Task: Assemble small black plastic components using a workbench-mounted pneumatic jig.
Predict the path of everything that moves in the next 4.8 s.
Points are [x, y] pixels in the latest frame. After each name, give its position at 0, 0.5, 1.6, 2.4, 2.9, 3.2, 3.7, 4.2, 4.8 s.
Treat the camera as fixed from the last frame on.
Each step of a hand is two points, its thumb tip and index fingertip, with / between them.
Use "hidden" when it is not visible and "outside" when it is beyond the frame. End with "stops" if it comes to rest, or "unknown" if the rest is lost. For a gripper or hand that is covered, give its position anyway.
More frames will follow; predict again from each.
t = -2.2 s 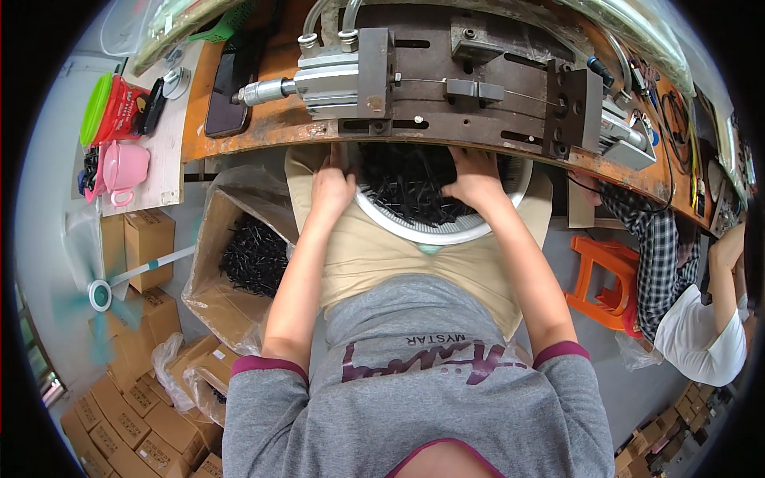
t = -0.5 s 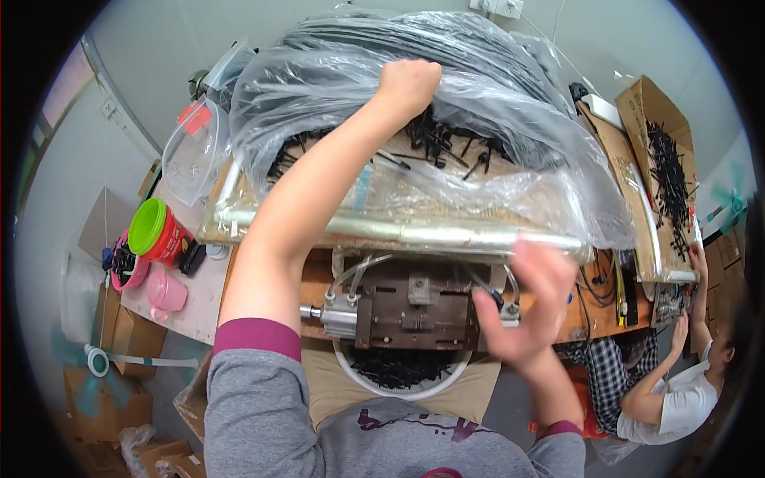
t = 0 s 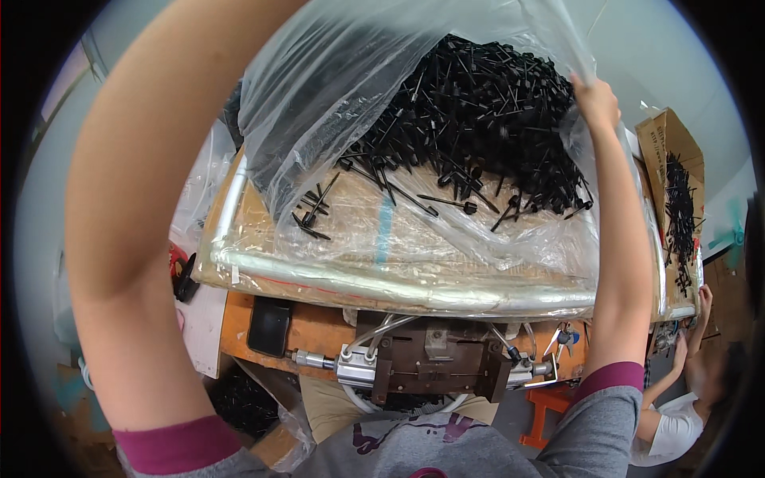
white round basket of black parts: [406, 402] [406, 402] [406, 402] [406, 402] [406, 402] [405, 387] [395, 376] [409, 388] [417, 421]
large clear plastic bag of black parts: [418, 125] [422, 119] [429, 134] [447, 134] stops
right hand: [561, 71]/[577, 71] outside [509, 175]/[512, 138] [591, 110]/[596, 92] [547, 288]/[539, 275] [552, 268]/[544, 261] [488, 389]/[492, 385] [522, 325]/[524, 320] [476, 210]/[493, 184]

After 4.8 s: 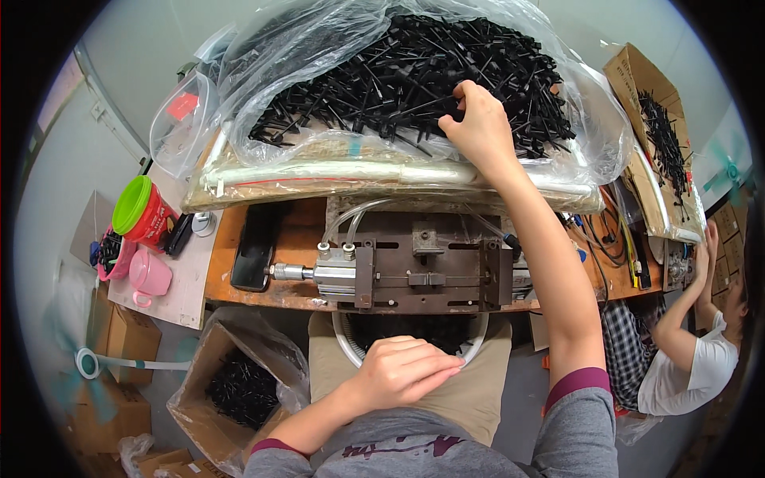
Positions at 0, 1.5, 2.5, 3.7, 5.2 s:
black plastic stem with cap: hidden [417, 126] [442, 268] [427, 282] hidden
small bunch of black plastic stems: hidden [506, 116] hidden [474, 304] [429, 274]
left hand: [452, 369]/[458, 362] [423, 143]/[412, 119] [431, 315]/[440, 282] [450, 344]/[444, 310] [410, 122]/[408, 119]
right hand: [446, 117]/[458, 94] [485, 118]/[496, 96] [445, 140]/[446, 131] [465, 308]/[463, 285] [435, 325]/[435, 315]

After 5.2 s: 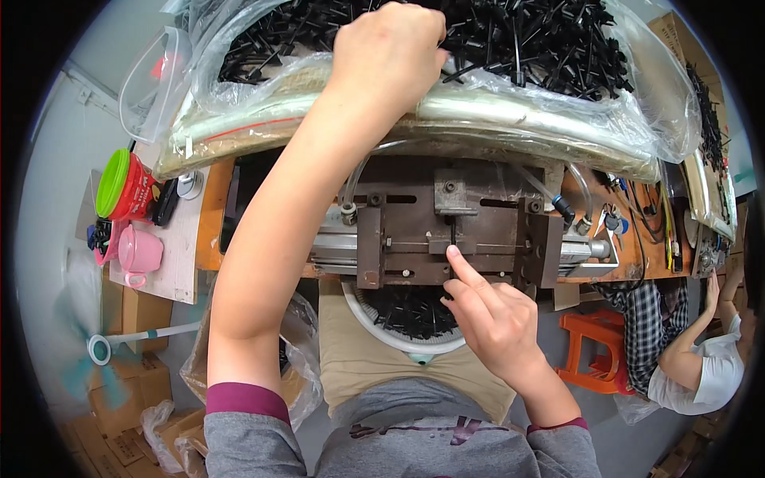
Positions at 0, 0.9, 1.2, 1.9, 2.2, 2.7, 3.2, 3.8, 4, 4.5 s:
black plastic stem with cap: hidden [447, 123] [467, 232] [453, 232] [453, 231] hidden hidden hidden hidden hidden
small bunch of black plastic stems: hidden hidden [479, 53] [531, 41] [587, 26] [556, 47] [567, 243] [561, 268] [559, 276] [541, 281]
left hand: [428, 43]/[425, 39] [449, 183]/[462, 133] [456, 313]/[471, 282] [449, 303]/[453, 283] [445, 303]/[447, 286] [529, 99]/[511, 44] [531, 240]/[517, 182] [440, 318]/[445, 297] [444, 304]/[450, 285] [464, 353]/[485, 330]
right hand: [457, 300]/[458, 289] [520, 49]/[497, 27] [497, 53]/[483, 44] [551, 43]/[532, 24] [553, 20]/[538, 11] [519, 41]/[497, 26] [513, 205]/[513, 148] [561, 262]/[558, 239] [564, 261]/[557, 250] [526, 271]/[508, 260]

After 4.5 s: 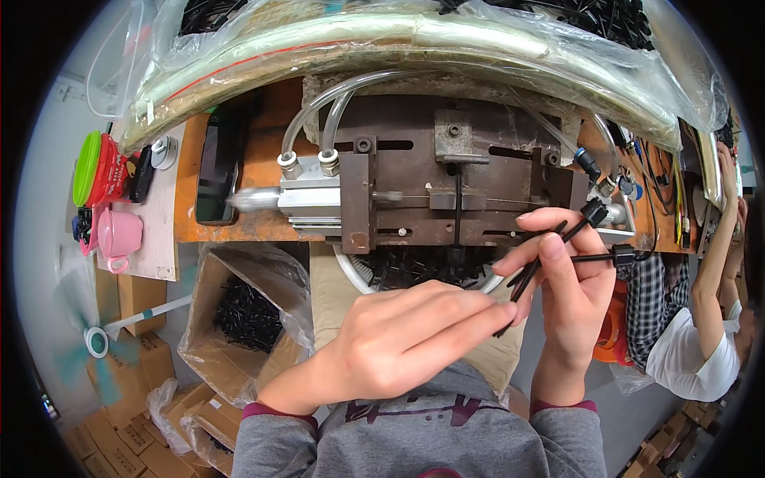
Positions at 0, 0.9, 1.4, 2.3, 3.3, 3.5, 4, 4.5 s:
small bunch of black plastic stems: [564, 249] [583, 311] [564, 332] [490, 210] hidden hidden hidden hidden
black plastic stem with cap: hidden hidden hidden hidden [442, 70] [485, 188] [461, 188] [460, 209]
small bunch of black plastic stems: hidden hidden hidden hidden hidden hidden outside [568, 183]
left hand: [471, 328]/[498, 304] [450, 275]/[453, 247] [455, 296]/[464, 267] [453, 8]/outside [446, 191]/[477, 125] [454, 289]/[484, 255] [452, 268]/[458, 247] [479, 298]/[465, 208]
right hand: [547, 235]/[525, 220] [541, 254]/[549, 230] [543, 251]/[548, 224] [477, 280]/[488, 257] [533, 15]/outside outside [518, 4]/outside [595, 163]/[572, 135]

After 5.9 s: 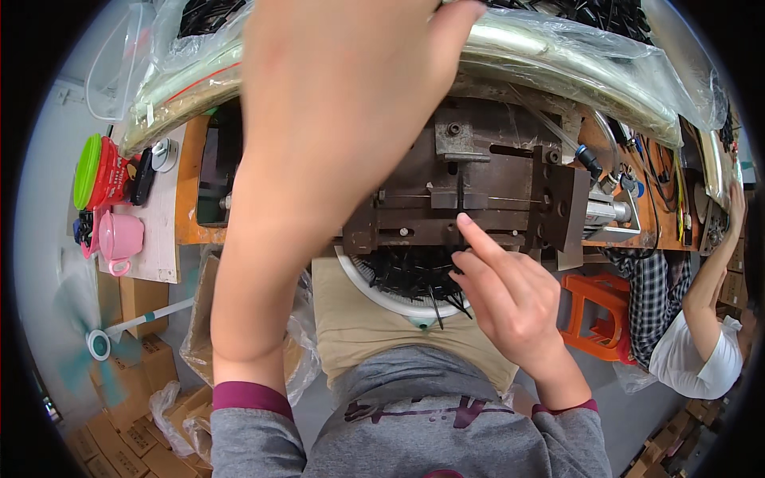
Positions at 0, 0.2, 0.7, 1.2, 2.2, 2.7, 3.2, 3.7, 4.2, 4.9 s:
small bunch of black plastic stems: [460, 203] [469, 190] [468, 206] hidden hidden hidden hidden hidden hidden hidden
small bunch of black plastic stems: hidden hidden hidden [410, 3] [596, 20] [591, 184] [565, 250] [540, 278] [550, 262] [583, 253]
black plastic stem with cap: hidden hidden hidden hidden hidden [470, 251] [464, 188] [461, 208] hidden hidden
left hand: [451, 19]/outside outside outside [448, 282]/[474, 245] [470, 274]/[471, 210] [457, 314]/[463, 277] [452, 268]/[460, 247] [480, 329]/[495, 301] [455, 269]/[460, 247] [454, 288]/[465, 260]
right hand: [468, 272]/[472, 256] [465, 265]/[469, 250] [496, 225]/[509, 199] outside [650, 30]/[625, 12] [616, 171]/[600, 155] [580, 231]/[569, 218] [537, 255]/[525, 229] [547, 253]/[550, 235] [589, 244]/[576, 202]

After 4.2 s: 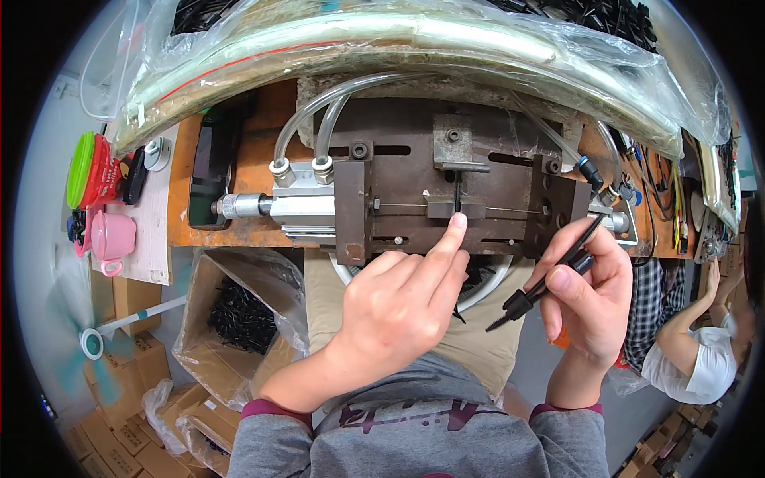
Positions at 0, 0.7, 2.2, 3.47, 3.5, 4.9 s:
small bunch of black plastic stems: [547, 277] [581, 268] [461, 199] hidden hidden hidden
small bunch of black plastic stems: hidden hidden hidden outside outside [437, 251]
left hand: [449, 279]/[454, 258] [448, 299]/[459, 273] [448, 369]/[440, 337] [455, 374]/[449, 350] [455, 373]/[449, 349] [442, 265]/[448, 270]
right hand: [545, 268]/[549, 249] [588, 259]/[576, 215] [456, 278]/[463, 260] outside outside [461, 325]/[468, 296]

